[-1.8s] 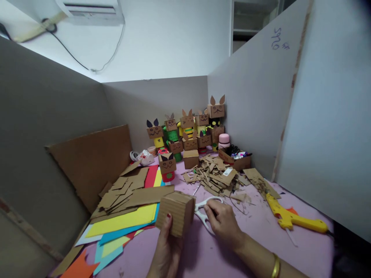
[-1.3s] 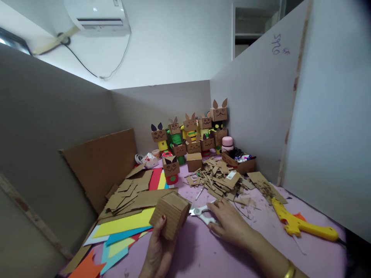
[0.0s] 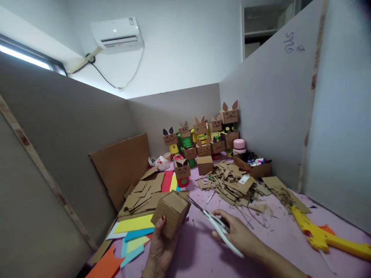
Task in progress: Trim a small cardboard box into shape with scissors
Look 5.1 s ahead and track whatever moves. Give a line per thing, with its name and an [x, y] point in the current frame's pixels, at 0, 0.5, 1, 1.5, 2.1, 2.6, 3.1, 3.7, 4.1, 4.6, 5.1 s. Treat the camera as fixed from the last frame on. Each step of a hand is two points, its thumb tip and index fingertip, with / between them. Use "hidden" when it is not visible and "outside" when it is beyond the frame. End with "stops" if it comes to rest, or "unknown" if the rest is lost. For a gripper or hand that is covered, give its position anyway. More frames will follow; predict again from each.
small cardboard box: [172, 215] [176, 216] [176, 216] [178, 217] [180, 217] [180, 218] [181, 218] [181, 218] [183, 219] [186, 222] [186, 222]
left hand: [169, 218]/[163, 205] [173, 219]/[170, 208] [172, 218]/[170, 208] [174, 221]/[172, 212] [176, 221]/[172, 212] [176, 222]/[175, 212] [178, 222]/[174, 212] [179, 223]/[176, 210] [181, 223]/[179, 212] [179, 225]/[184, 214] [181, 227]/[184, 215]
right hand: [216, 238]/[210, 220] [215, 238]/[210, 224] [215, 238]/[210, 229] [215, 238]/[208, 219] [215, 239]/[211, 228] [216, 236]/[210, 222] [216, 238]/[210, 225] [217, 237]/[209, 218] [216, 237]/[210, 218] [219, 237]/[210, 215] [218, 234]/[211, 219]

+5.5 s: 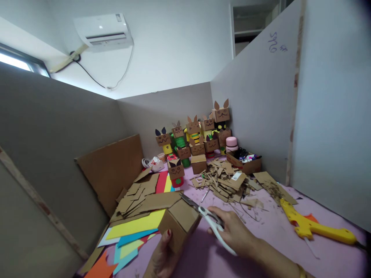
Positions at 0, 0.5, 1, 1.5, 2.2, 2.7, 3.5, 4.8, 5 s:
small cardboard box: [180, 224] [184, 226] [182, 222] [178, 220] [169, 215] [181, 217] [200, 219] [165, 216] [166, 218]
white-handled scissors: [209, 218] [210, 216] [214, 215] [215, 212] [210, 216] [213, 212] [218, 206] [205, 231] [204, 234]
left hand: [174, 230]/[177, 215] [176, 233]/[182, 223] [174, 229]/[180, 220] [174, 225]/[172, 214] [165, 219]/[163, 204] [194, 231]/[169, 207] unknown
right hand: [211, 233]/[204, 218] [213, 233]/[205, 217] [209, 222]/[206, 208] [207, 217]/[208, 210] [210, 216]/[209, 224] [211, 210]/[209, 217] [211, 226]/[210, 193] [207, 252]/[197, 223] [207, 256]/[196, 225]

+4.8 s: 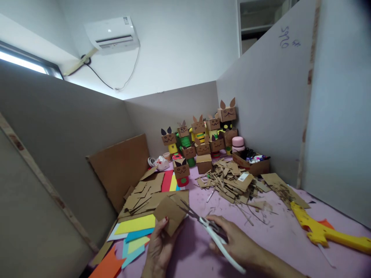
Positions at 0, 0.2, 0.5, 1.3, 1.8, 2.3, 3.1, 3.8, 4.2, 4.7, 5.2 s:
small cardboard box: [171, 214] [172, 216] [175, 217] [175, 217] [174, 217] [178, 219] [177, 218] [180, 219] [180, 218] [180, 219] [184, 219]
white-handled scissors: [211, 231] [209, 233] [209, 234] [208, 235] [209, 235] [209, 235] [211, 231] [211, 231] [210, 229] [211, 232] [213, 220]
left hand: [170, 220]/[161, 204] [170, 221]/[162, 204] [173, 223]/[169, 207] [174, 225]/[171, 207] [175, 222]/[172, 209] [178, 223]/[175, 209] [178, 222]/[175, 209] [181, 222]/[180, 212] [180, 223]/[177, 211] [181, 222]/[179, 212] [186, 222]/[173, 205]
right hand: [212, 252]/[203, 223] [213, 256]/[202, 224] [211, 257]/[200, 226] [208, 256]/[204, 242] [212, 255]/[203, 235] [210, 255]/[203, 228] [212, 250]/[202, 223] [215, 244]/[206, 222] [210, 245]/[205, 230] [213, 249]/[204, 224] [211, 233]/[207, 214]

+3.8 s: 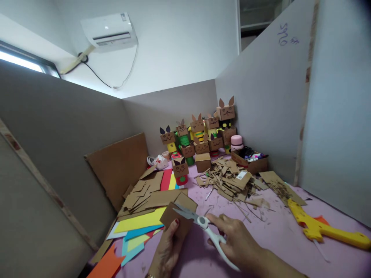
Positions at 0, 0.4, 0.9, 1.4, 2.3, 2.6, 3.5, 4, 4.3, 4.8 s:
small cardboard box: [179, 217] [179, 216] [178, 217] [183, 217] [198, 218] [199, 215] [194, 232] [198, 236] [202, 241] [205, 242]
white-handled scissors: [209, 229] [209, 227] [209, 230] [212, 218] [219, 212] [220, 210] [219, 205] [208, 213] [212, 210] [212, 210]
left hand: [180, 220]/[179, 211] [179, 220]/[176, 209] [179, 220]/[178, 210] [184, 220]/[172, 203] [197, 229]/[177, 208] [186, 226]/[187, 202] [188, 231]/[184, 204] [191, 235]/[186, 204] [196, 239]/[192, 206] [199, 239]/[195, 208]
right hand: [213, 241]/[204, 220] [209, 242]/[203, 227] [211, 245]/[203, 222] [209, 231]/[205, 212] [213, 224]/[210, 214] [215, 223]/[209, 212] [218, 219]/[216, 199] [215, 216]/[206, 214] [215, 222]/[211, 225] [217, 224]/[214, 228]

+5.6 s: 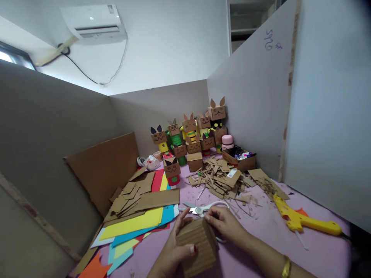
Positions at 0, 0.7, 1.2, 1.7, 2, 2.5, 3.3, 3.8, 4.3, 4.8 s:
small cardboard box: [197, 246] [199, 246] [199, 245] [193, 240] [198, 247] [199, 248] [194, 243] [194, 243] [194, 241] [191, 238]
left hand: [194, 247]/[190, 210] [198, 249]/[192, 210] [197, 248]/[192, 211] [188, 240]/[184, 208] [197, 251]/[191, 211] [197, 253]/[194, 213] [188, 238]/[186, 209] [190, 237]/[188, 209] [189, 234]/[187, 209] [184, 233]/[183, 207]
right hand: [205, 215]/[208, 225] [210, 221]/[208, 225] [210, 217]/[209, 223] [207, 214]/[205, 218] [208, 219]/[205, 223] [210, 218]/[207, 223] [207, 223]/[201, 226] [207, 225]/[203, 230] [206, 224]/[203, 228] [206, 217]/[205, 222]

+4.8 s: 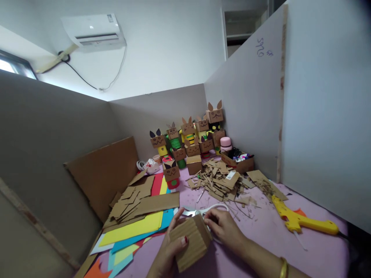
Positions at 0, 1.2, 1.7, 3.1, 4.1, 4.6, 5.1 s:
small cardboard box: [191, 242] [186, 237] [184, 224] [207, 235] [222, 237] [226, 242] [224, 240]
left hand: [184, 236]/[183, 211] [178, 234]/[176, 208] [179, 226]/[171, 209] [191, 231]/[192, 239] [204, 252]/[207, 257] [217, 266]/[216, 276] [212, 260]/[218, 263]
right hand: [205, 219]/[205, 225] [201, 218]/[207, 232] [202, 259]/[201, 202] [208, 219]/[202, 202] [214, 208]/[209, 209] [216, 220]/[210, 215] [215, 216]/[210, 213]

